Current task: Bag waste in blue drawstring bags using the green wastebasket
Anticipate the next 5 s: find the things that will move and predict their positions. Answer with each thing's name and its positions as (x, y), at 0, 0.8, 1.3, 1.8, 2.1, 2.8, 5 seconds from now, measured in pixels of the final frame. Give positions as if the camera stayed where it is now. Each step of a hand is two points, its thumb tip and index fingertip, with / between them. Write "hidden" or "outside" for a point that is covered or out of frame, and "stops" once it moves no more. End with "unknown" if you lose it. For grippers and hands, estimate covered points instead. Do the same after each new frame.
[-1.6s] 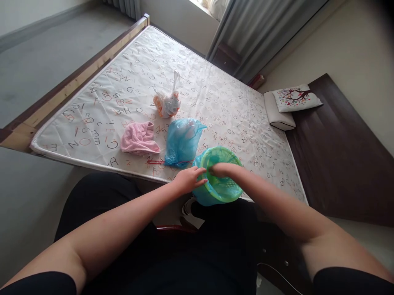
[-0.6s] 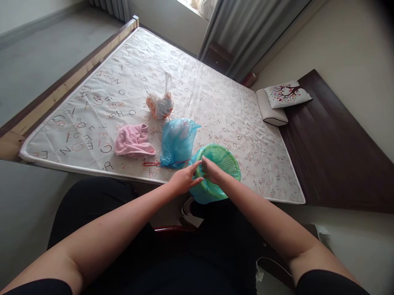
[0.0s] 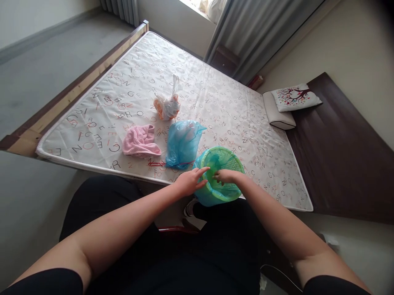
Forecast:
green plastic wastebasket: (220, 175) (235, 179) stops
blue bag with red drawstring: (217, 177) (233, 180) stops
white and orange plastic bag: (167, 107) (167, 107) (170, 107) (208, 138) (222, 166) (217, 162) (221, 172)
left hand: (206, 182)/(208, 169) (166, 132)/(167, 131) (173, 115)/(174, 114) (215, 139)/(211, 132) (233, 164)/(231, 157) (217, 151)/(217, 155) (229, 182)/(228, 172)
right hand: (212, 179)/(215, 180) (264, 176)/(255, 174) (263, 177)/(258, 176) (243, 177)/(260, 158) (224, 184)/(228, 176) (218, 187)/(246, 161) (230, 161)/(231, 167)

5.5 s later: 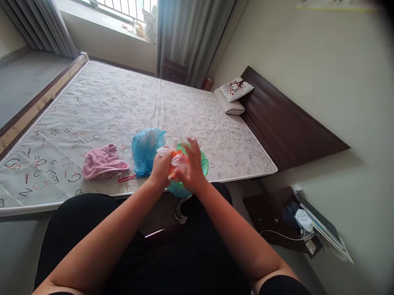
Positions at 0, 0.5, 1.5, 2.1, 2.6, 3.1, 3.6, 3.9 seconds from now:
blue bag with red drawstring: (183, 182) (183, 182) (183, 182) (183, 182) (189, 170) (197, 168) (195, 177) (198, 180)
white and orange plastic bag: (175, 161) (183, 159) (191, 159) (183, 177) stops
left hand: (175, 150)/(173, 151) (189, 158)/(182, 151) unknown
right hand: (176, 166)/(177, 147) (189, 154)/(191, 142) (197, 153)/(196, 159) (201, 162)/(203, 154) (203, 173)/(201, 173) (202, 173)/(204, 172) (199, 182)/(200, 182) (197, 186)/(202, 180)

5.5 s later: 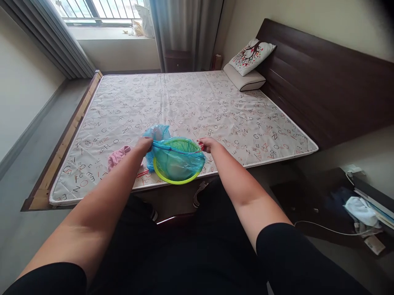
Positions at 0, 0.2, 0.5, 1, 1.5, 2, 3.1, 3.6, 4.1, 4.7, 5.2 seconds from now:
blue bag with red drawstring: (178, 158) (177, 158) (174, 151) (171, 169) (175, 174) (170, 156) (170, 164) (169, 168) (172, 172) (170, 176) (172, 180)
left hand: (156, 142)/(155, 137) (157, 134)/(156, 127) (147, 130)/(144, 122) (143, 164)/(143, 167) (167, 169)/(167, 166) (125, 107)/(122, 106) (101, 131)/(113, 123) (159, 132)/(161, 119) (160, 142)/(153, 133) (179, 154)/(182, 157) (188, 162)/(186, 166)

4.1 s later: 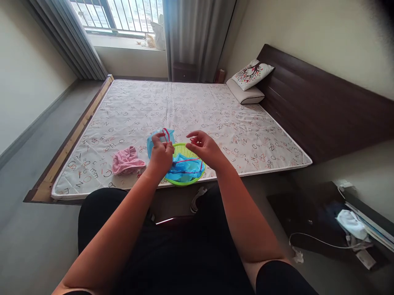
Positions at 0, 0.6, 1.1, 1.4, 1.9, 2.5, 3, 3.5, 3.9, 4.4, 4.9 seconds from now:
left hand: (170, 144)/(165, 135) (188, 154)/(190, 158) (195, 163)/(192, 167) (188, 156)/(186, 162) (185, 151)/(180, 154) (185, 157)/(180, 157) (184, 165)/(182, 166) (182, 162)/(181, 163) (167, 165)/(168, 168) (159, 157)/(163, 159) (157, 142)/(158, 155)
right hand: (186, 145)/(188, 139) (190, 134)/(189, 140) (176, 146)/(172, 149) (187, 152)/(186, 153) (178, 163)/(177, 165) (179, 164)/(180, 151) (182, 163)/(187, 163) (186, 160)/(190, 157) (203, 151)/(208, 152) (195, 162)/(197, 162) (199, 149)/(205, 157)

